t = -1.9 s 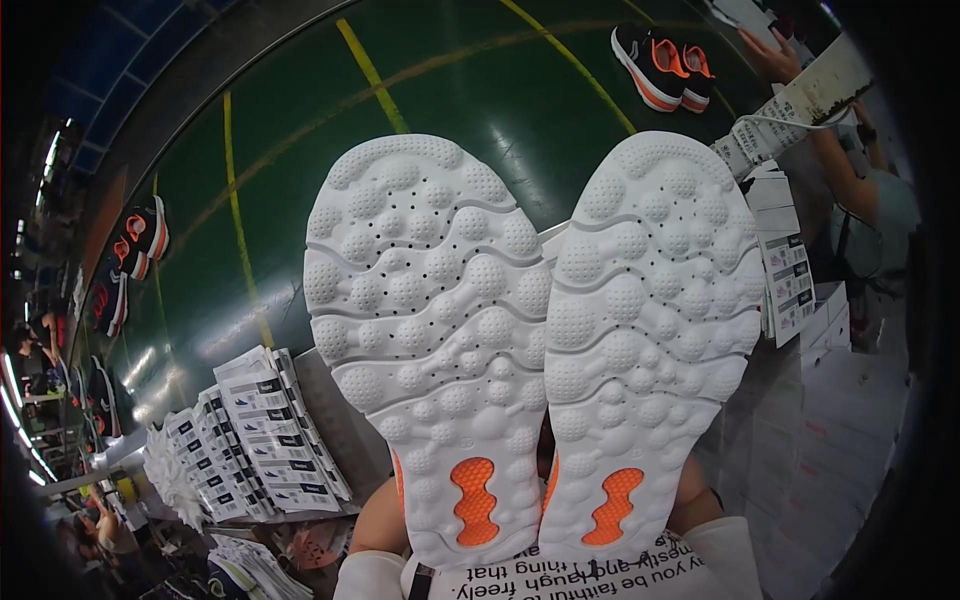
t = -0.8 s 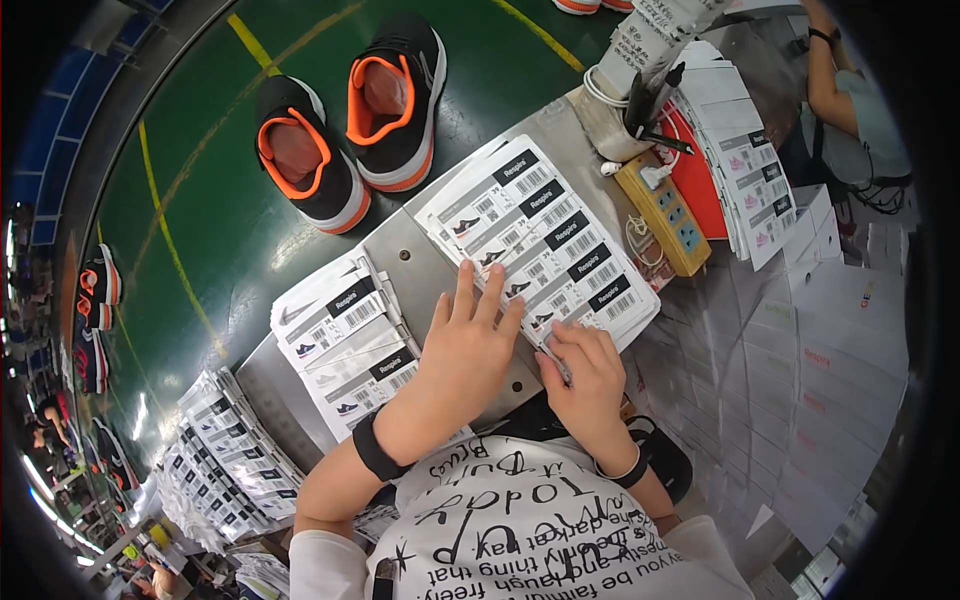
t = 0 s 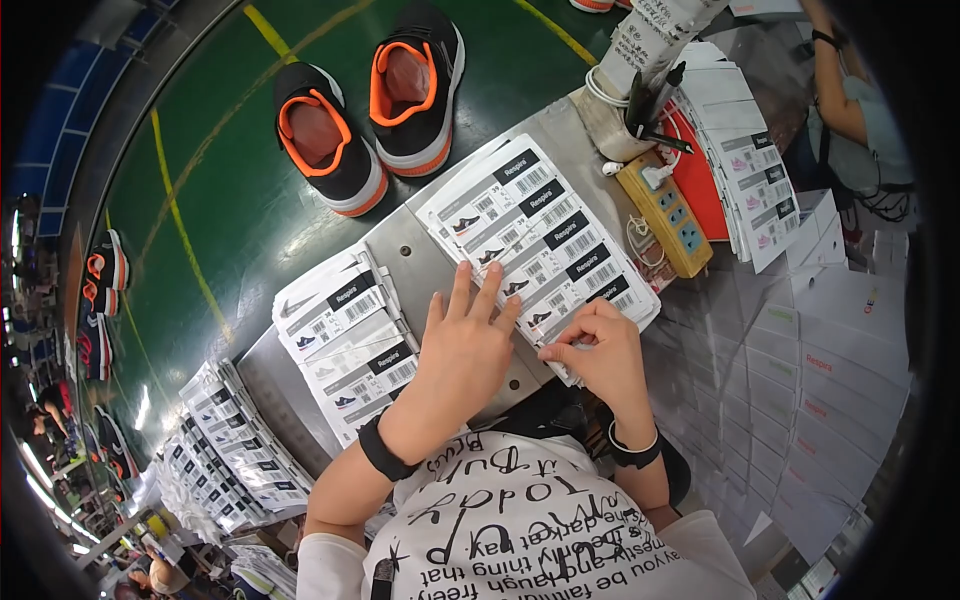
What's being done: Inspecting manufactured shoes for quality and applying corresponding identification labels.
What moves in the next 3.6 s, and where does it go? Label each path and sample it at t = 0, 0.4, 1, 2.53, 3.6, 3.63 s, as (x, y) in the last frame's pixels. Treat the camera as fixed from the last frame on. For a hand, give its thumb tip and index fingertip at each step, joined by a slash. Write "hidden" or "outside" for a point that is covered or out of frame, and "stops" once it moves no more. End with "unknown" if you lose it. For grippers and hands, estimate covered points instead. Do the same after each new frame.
barcode shoe label: (603, 324) (599, 326) (699, 305) outside hidden hidden
left hand: (501, 346)/(515, 302) (516, 350)/(514, 303) (528, 346)/(512, 304) (326, 244)/(372, 217) (305, 228)/(346, 199) (305, 224)/(342, 196)
right hand: (543, 354)/(563, 342) (547, 354)/(576, 337) (741, 315)/(756, 295) (459, 22)/(505, 12) (327, 163)/(330, 138) (325, 176)/(324, 158)

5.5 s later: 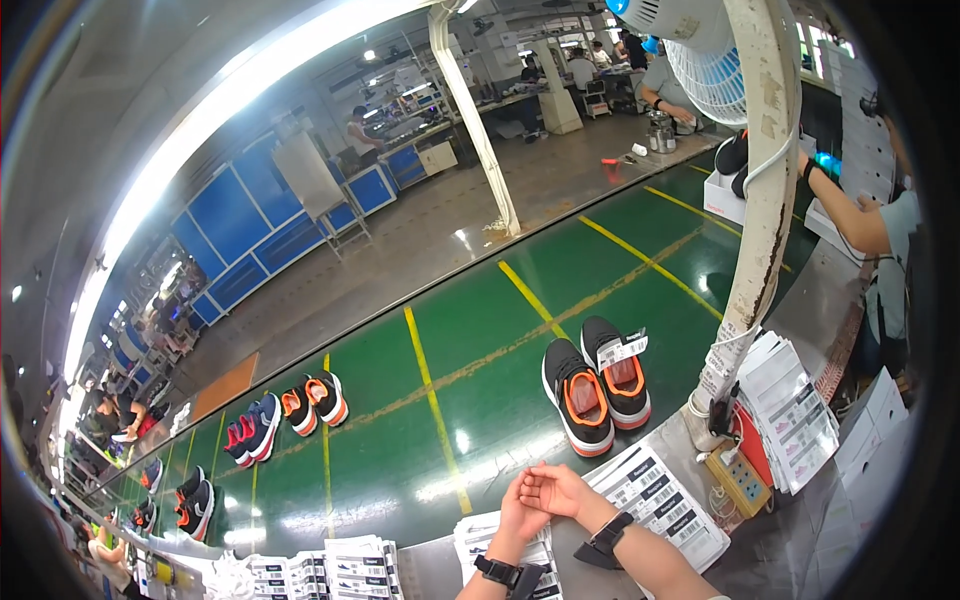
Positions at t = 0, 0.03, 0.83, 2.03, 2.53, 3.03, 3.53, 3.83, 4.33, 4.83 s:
left hand: (522, 473)/(544, 462) (522, 473)/(544, 462) (514, 476)/(538, 465) (503, 478)/(528, 470) stops
right hand: (536, 469)/(529, 472) (536, 469)/(528, 472) (527, 471)/(519, 475) (516, 475)/(510, 480) stops

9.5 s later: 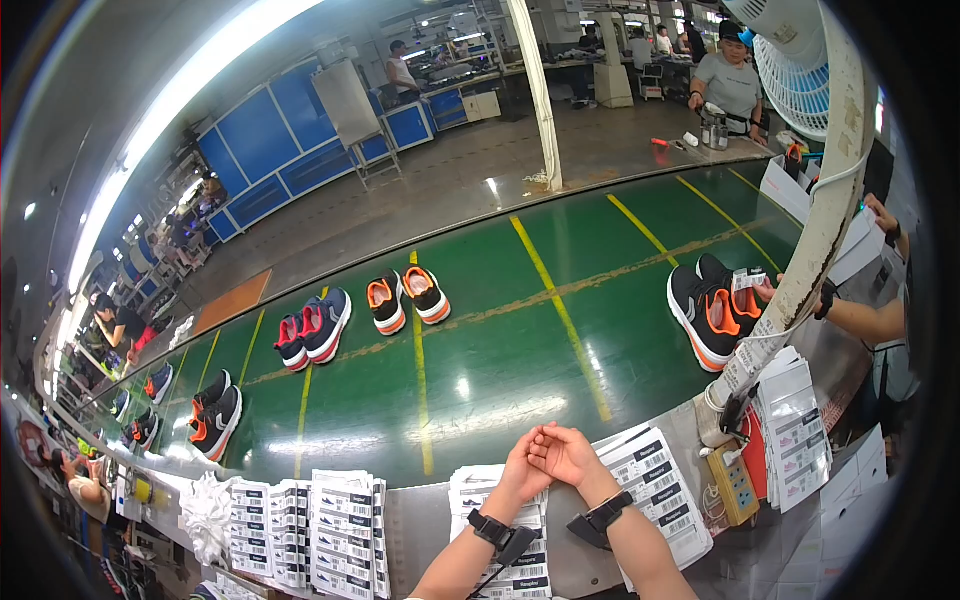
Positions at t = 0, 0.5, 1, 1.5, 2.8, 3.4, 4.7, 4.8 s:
black and orange sneaker: (387, 303) (387, 303) (387, 303) (387, 303) (387, 303) (387, 303) (415, 344) (411, 380)
black and orange sneaker: (426, 294) (426, 294) (426, 294) (426, 294) (426, 294) (426, 294) (451, 345) (442, 384)
left hand: (534, 430)/(555, 423) (534, 429)/(557, 423) (535, 429)/(556, 422) (537, 430)/(556, 424) (534, 431)/(555, 424) (572, 438)/(560, 386) (469, 373)/(453, 357) (471, 417)/(458, 394)
right hand: (548, 427)/(541, 430) (549, 427)/(542, 430) (549, 427)/(542, 430) (549, 426)/(543, 430) (549, 428)/(541, 431) (560, 421)/(552, 426) (543, 463)/(543, 455) (531, 494)/(548, 454)

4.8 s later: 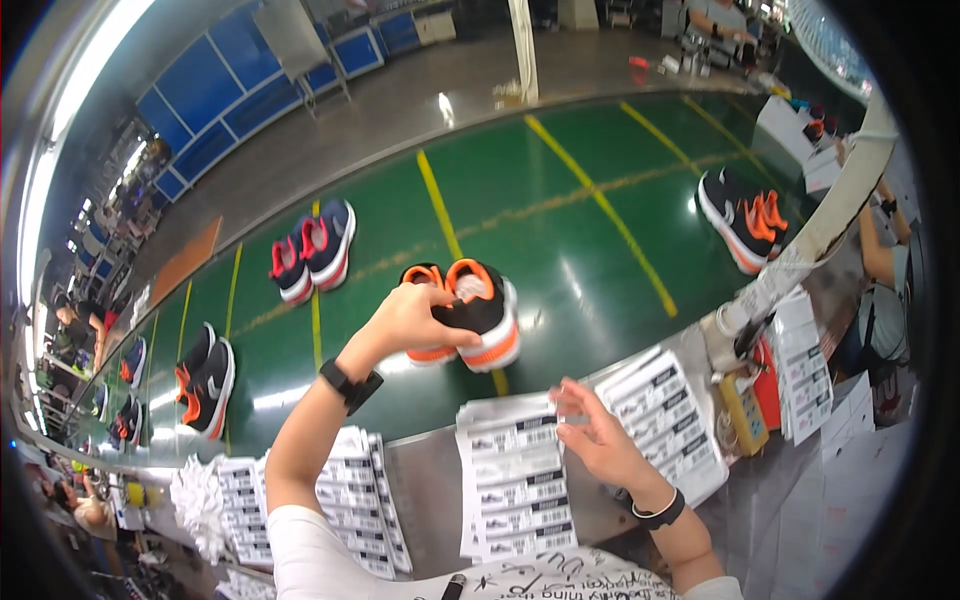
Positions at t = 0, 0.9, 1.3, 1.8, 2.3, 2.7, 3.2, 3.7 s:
black and orange sneaker: (426, 312) (544, 472) (547, 469) (536, 444) (524, 466) (538, 437) (521, 302) (612, 334)
black and orange sneaker: (482, 313) (586, 476) (599, 463) (579, 439) (595, 457) (610, 444) (586, 315) (655, 328)
left hand: (475, 349)/(453, 323) (547, 484)/(538, 466) (549, 448)/(543, 447) (528, 505)/(521, 475) (479, 515)/(467, 454) (531, 448)/(515, 391) (487, 311)/(480, 271) (616, 448)/(648, 410)
right hand: (559, 435)/(568, 386) (593, 476)/(604, 458) (583, 436)/(583, 440) (589, 497)/(601, 459) (635, 488)/(637, 445) (678, 501)/(664, 472) (600, 319)/(594, 299) (648, 518)/(656, 497)

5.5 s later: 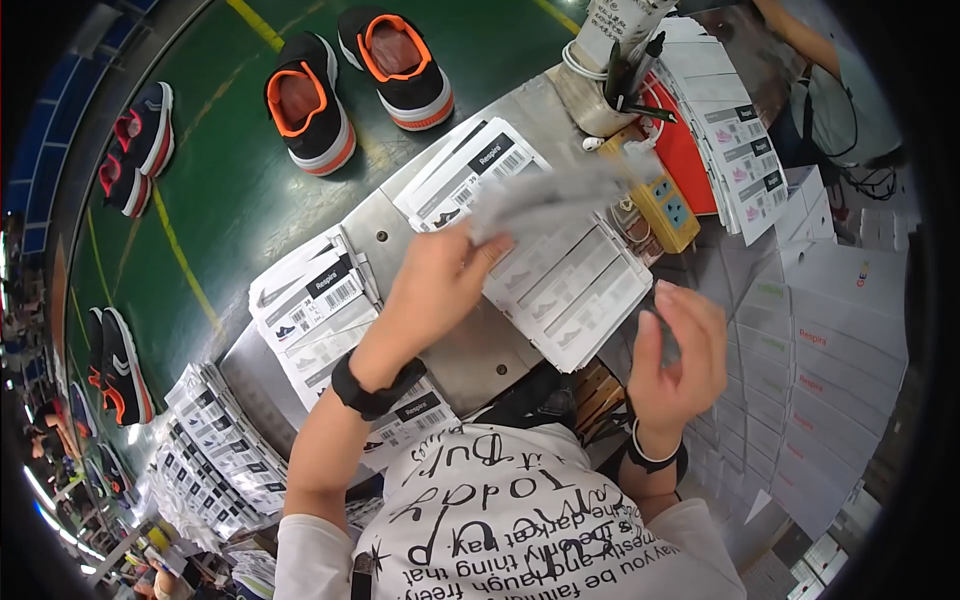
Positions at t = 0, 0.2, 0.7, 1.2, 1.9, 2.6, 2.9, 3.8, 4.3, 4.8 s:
stack of label sheets: (533, 225) (514, 215) (511, 212) (503, 216) (499, 218) (494, 215) (494, 221) (460, 249) stops
barcode shoe label: hidden hidden hidden hidden (551, 293) (555, 288) (586, 278) (320, 336) outside outside
pair of navy and pink sneakers: (135, 148) (135, 148) (135, 148) (135, 148) (135, 148) (135, 148) (135, 148) (135, 148) (135, 148) (162, 149)
left hand: (507, 262)/(495, 246) (466, 208)/(461, 226) (454, 204)/(457, 241) (448, 208)/(463, 219) (465, 239)/(468, 234) (444, 228)/(455, 222) (445, 236)/(457, 229) (230, 425)/(301, 327) (168, 144)/(127, 128) (174, 167)/(168, 176)
right hand: (636, 313)/(644, 303) (596, 335)/(610, 312) (555, 376)/(574, 313) (574, 356)/(573, 330) (687, 293)/(693, 277) (532, 335)/(533, 325) (623, 280)/(620, 277) (411, 268)/(416, 199) outside (390, 112)/(414, 21)

